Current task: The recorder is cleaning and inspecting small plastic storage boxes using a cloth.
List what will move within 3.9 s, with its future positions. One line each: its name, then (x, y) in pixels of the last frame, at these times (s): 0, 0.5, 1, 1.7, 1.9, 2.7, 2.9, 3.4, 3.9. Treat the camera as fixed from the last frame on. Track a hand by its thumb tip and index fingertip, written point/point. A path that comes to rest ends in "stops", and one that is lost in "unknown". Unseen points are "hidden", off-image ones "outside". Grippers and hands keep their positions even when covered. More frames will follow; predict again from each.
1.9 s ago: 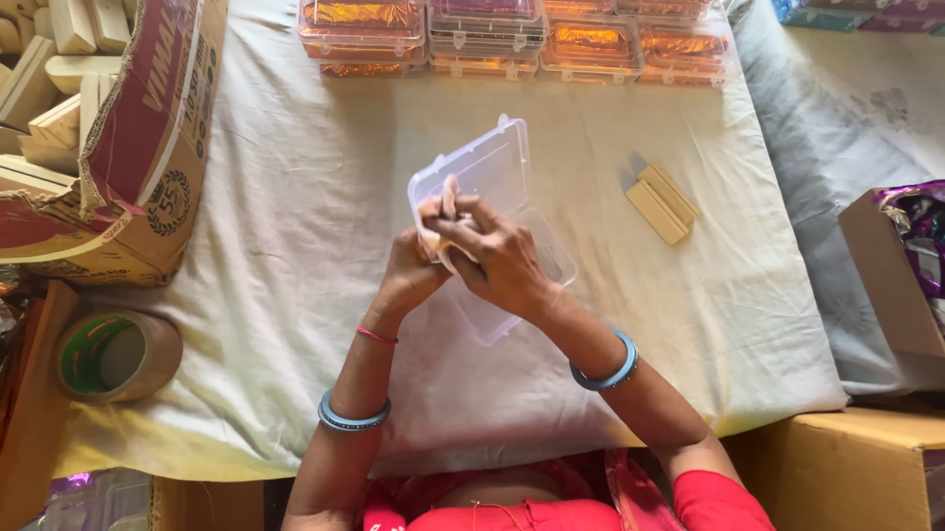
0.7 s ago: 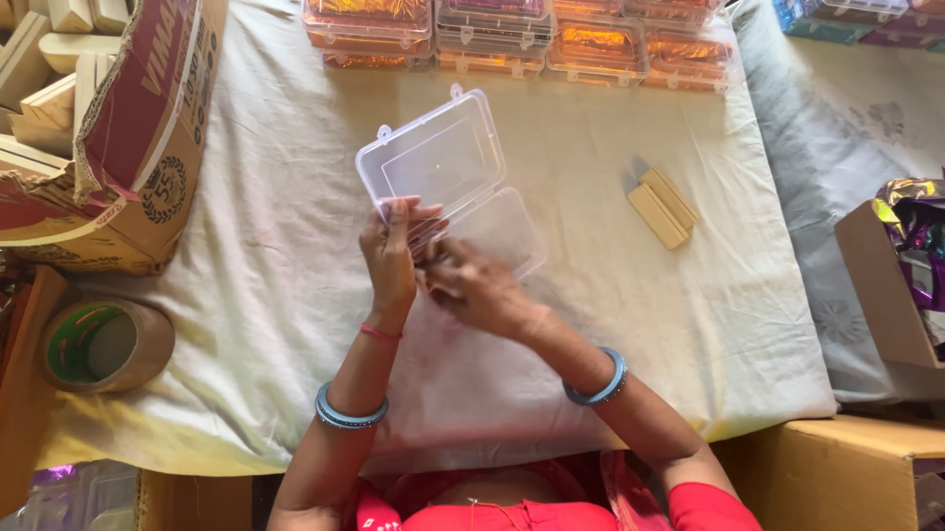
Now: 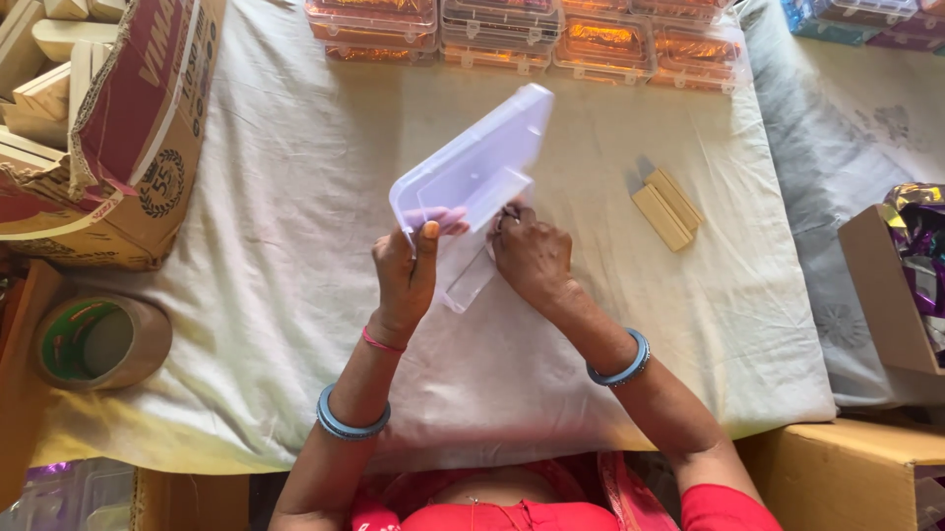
clear plastic hinged box: (472, 192) (473, 194) (514, 221) (508, 226) (513, 214) (518, 220) (515, 222) (512, 229) (517, 221)
pink cleaning cloth: (506, 218) (460, 291) (600, 227) (524, 173) (487, 238) (506, 257) (549, 234) (508, 164) (518, 250)
left hand: (436, 220)/(444, 206) (426, 207)/(432, 194) (492, 288)/(498, 228) (509, 287)/(445, 180) (506, 288)/(443, 180) (505, 292)/(476, 199) (504, 275)/(478, 201) (500, 278)/(455, 189) (502, 283)/(448, 184)
right hand: (494, 225)/(504, 218) (466, 284)/(460, 277) (596, 256)/(596, 226) (521, 202)/(510, 176) (492, 257)/(479, 236) (521, 282)/(502, 265) (560, 251)/(542, 241) (506, 186)/(509, 171) (531, 260)/(518, 251)

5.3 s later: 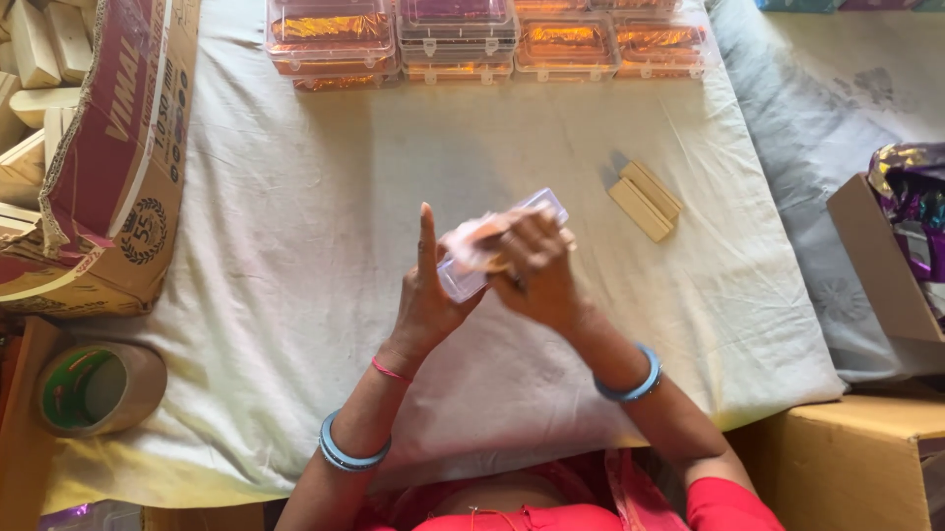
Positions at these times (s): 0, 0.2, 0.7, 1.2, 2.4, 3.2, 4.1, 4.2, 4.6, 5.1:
clear plastic hinged box: (499, 245) (501, 239) (487, 240) (463, 256) (447, 214) (419, 201) (435, 187) (441, 187) (448, 207) (433, 200)
pink cleaning cloth: (481, 240) (449, 274) (544, 167) (549, 176) (527, 198) (469, 237) (425, 276) (420, 276) (538, 205) (472, 238)
left hand: (492, 281)/(421, 207) (487, 281)/(412, 207) (478, 279)/(447, 221) (409, 234)/(406, 213) (395, 233)/(402, 217) (373, 238)/(397, 222) (403, 241)/(430, 238) (400, 238)/(433, 247) (379, 233)/(407, 226) (424, 248)/(452, 252)
right hand: (491, 261)/(487, 233) (449, 300)/(444, 276) (543, 189)/(532, 174) (559, 163)/(546, 151) (491, 230)/(519, 184) (454, 269)/(456, 231) (432, 292)/(422, 265) (428, 297)/(417, 273) (544, 220)/(532, 207) (468, 269)/(463, 234)

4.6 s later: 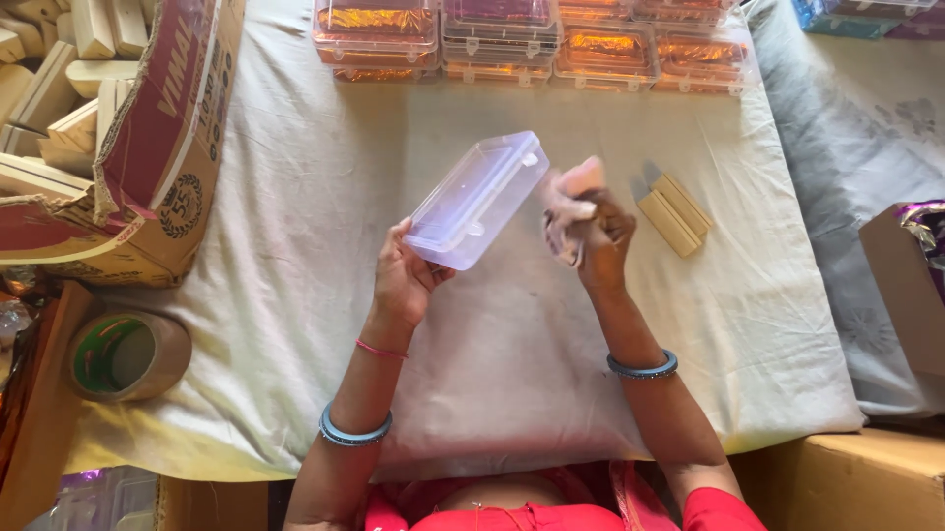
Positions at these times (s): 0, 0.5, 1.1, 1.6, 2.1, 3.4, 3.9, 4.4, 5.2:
clear plastic hinged box: (477, 199) (463, 191) (485, 192) (477, 213) (490, 202) (491, 213) (490, 206) (500, 224) (504, 240)
pink cleaning cloth: (569, 204) (501, 232) (478, 229) (524, 217) (457, 242) (603, 187) (453, 265) (585, 189) (560, 198)
left hand: (407, 221)/(434, 215) (450, 239)/(477, 245) (442, 226)/(440, 229) (441, 227)/(432, 217) (430, 225)/(434, 209) (476, 263)/(460, 217) (467, 258)/(453, 206) (462, 264)/(465, 220) (487, 298)/(464, 211)
right hand: (573, 219)/(563, 205) (494, 263)/(492, 227) (479, 258)/(469, 239) (517, 225)/(522, 210) (459, 264)/(449, 241) (593, 198)/(596, 179) (460, 279)/(455, 259) (574, 195)/(575, 177) (557, 198)/(552, 190)

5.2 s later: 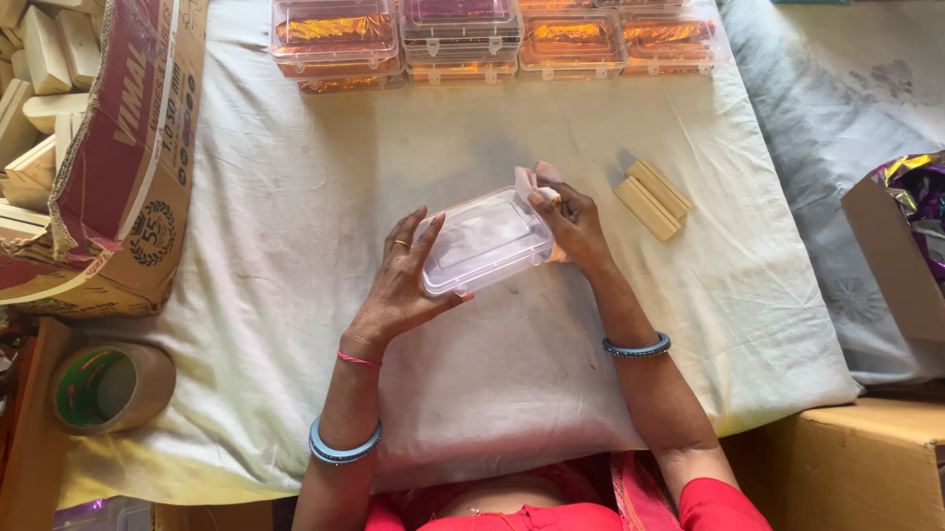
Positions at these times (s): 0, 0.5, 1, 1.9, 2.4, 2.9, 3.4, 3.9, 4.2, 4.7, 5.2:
clear plastic hinged box: (484, 240) (478, 240) (471, 242) (472, 238) (458, 232) (435, 212) (438, 220) (462, 219) (476, 211) (453, 196) (449, 191)
pink cleaning cloth: (539, 195) (531, 193) (527, 194) (530, 194) (529, 212) (541, 216) (481, 203) (508, 209) (481, 218) (477, 210) (468, 238)
left hand: (472, 300)/(441, 216) (463, 280)/(438, 216) (445, 262)/(424, 214) (454, 269)/(435, 226) (406, 194)/(404, 215) (359, 191)/(389, 191) (366, 206)/(397, 183) (431, 221)/(448, 212) (437, 225)/(445, 208) (420, 225)/(434, 210) (432, 230)/(450, 206)
right hand: (535, 195)/(530, 187) (536, 204)/(526, 187) (517, 255)/(514, 183) (521, 254)/(518, 193) (522, 260)/(520, 202) (539, 246)/(535, 203) (472, 265)/(471, 203) (507, 246)/(495, 205) (459, 262)/(472, 206) (485, 241)/(464, 228) (476, 266)/(469, 232)

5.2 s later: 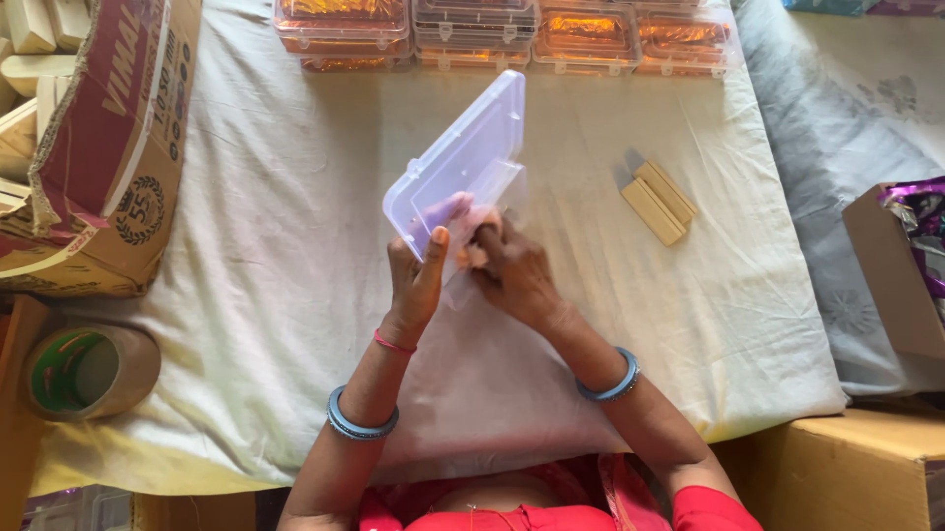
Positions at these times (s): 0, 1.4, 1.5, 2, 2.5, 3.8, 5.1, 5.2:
clear plastic hinged box: (464, 184) (486, 193) (478, 191) (498, 226) (511, 243) (495, 262) (485, 252) (480, 250)
pink cleaning cloth: (475, 233) hidden hidden (575, 164) (477, 201) (504, 200) (515, 212) (504, 214)
left hand: (445, 225)/(462, 200) (458, 241)/(473, 212) (451, 237)/(469, 210) (477, 242)/(472, 200) (486, 259)/(482, 221) (425, 220)/(466, 196) (400, 215)/(441, 190) (396, 213)/(438, 187)
right hand: (481, 263)/(477, 227) (467, 296)/(457, 274) (468, 304)/(451, 286) (548, 206)/(578, 165) (488, 242)/(468, 211) (521, 225)/(499, 195) (523, 238)/(505, 213) (518, 239)/(504, 208)

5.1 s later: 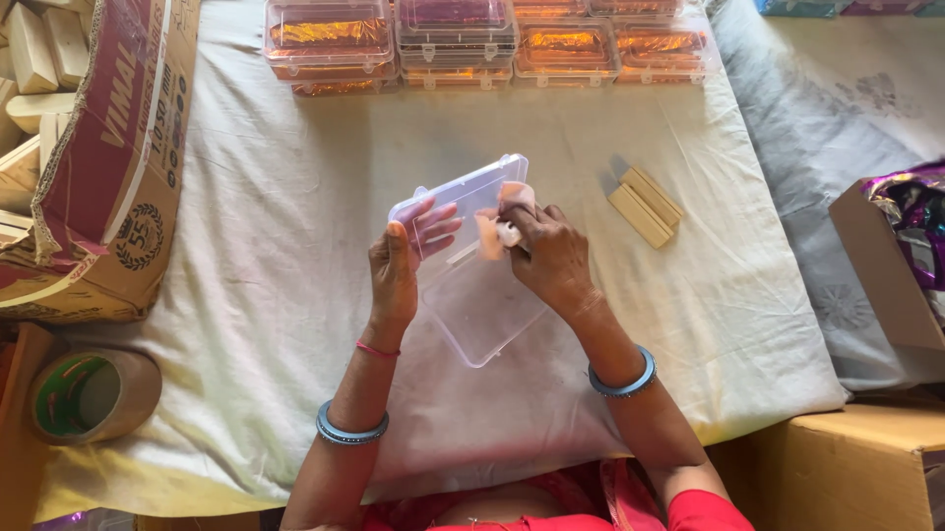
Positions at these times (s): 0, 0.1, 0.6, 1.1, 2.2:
clear plastic hinged box: (475, 258) (471, 257) (477, 251) (468, 228) (489, 232)
pink cleaning cloth: (503, 218) (493, 221) (593, 178) (569, 187) (425, 243)
left hand: (391, 226)/(431, 200) (388, 224)/(428, 198) (411, 217)/(435, 198) (409, 215)/(421, 196) (465, 284)/(445, 225)
right hand: (513, 244)/(494, 220) (507, 244)/(493, 215) (572, 197)/(582, 170) (555, 204)/(563, 179) (430, 274)/(420, 228)

